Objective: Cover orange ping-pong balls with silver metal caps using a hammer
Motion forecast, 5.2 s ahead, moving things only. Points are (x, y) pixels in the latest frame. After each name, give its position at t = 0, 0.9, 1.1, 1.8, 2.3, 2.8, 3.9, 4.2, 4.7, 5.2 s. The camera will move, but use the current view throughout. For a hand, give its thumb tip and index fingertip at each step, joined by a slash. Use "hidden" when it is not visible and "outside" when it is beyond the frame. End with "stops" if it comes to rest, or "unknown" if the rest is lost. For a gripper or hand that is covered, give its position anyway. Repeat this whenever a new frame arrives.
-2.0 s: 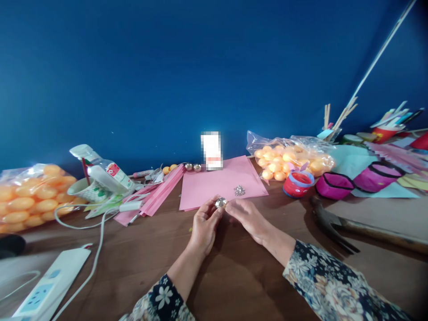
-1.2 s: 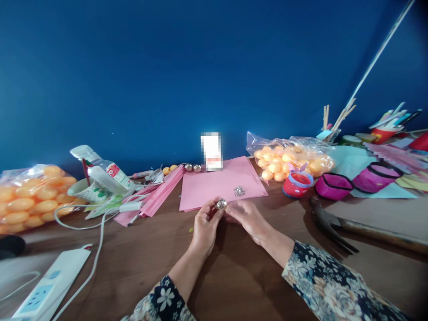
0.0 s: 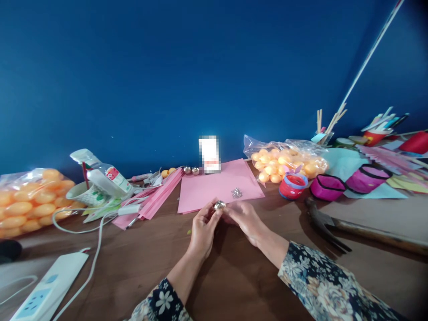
left hand: (220, 211)/(216, 199) (220, 210)/(217, 201) (219, 210)/(216, 200) (218, 210)/(218, 201) (223, 212)/(218, 199) (223, 213)/(220, 201) (215, 208)/(216, 208) (215, 208)/(212, 203) stops
right hand: (223, 207)/(225, 210) (222, 207)/(226, 206) (222, 206)/(226, 206) (223, 214)/(222, 203) (224, 214)/(221, 201) (223, 214)/(222, 205) (224, 219)/(219, 206) (227, 213)/(222, 206) (228, 211)/(220, 209) (229, 211)/(220, 206)

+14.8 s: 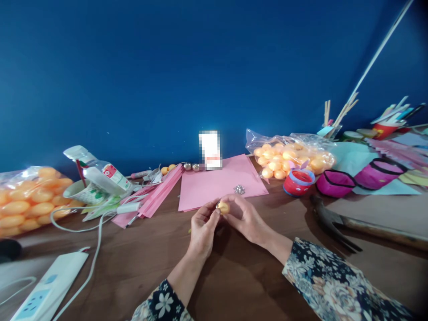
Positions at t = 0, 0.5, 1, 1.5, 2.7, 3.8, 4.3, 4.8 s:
left hand: (220, 209)/(218, 200) (219, 208)/(218, 201) (222, 211)/(219, 199) (222, 211)/(217, 198) (221, 211)/(219, 200) (227, 214)/(221, 197) (229, 214)/(222, 197) (231, 215)/(224, 198)

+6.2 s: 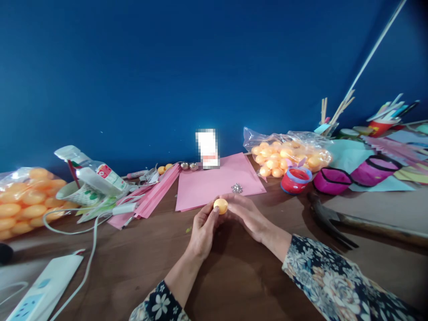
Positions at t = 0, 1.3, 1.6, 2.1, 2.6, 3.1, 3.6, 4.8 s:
left hand: (218, 208)/(222, 201) (224, 212)/(221, 198) (226, 213)/(222, 200) (226, 213)/(222, 200) (227, 213)/(222, 201) (226, 214)/(218, 200) (225, 215)/(219, 201) (221, 208)/(219, 198)

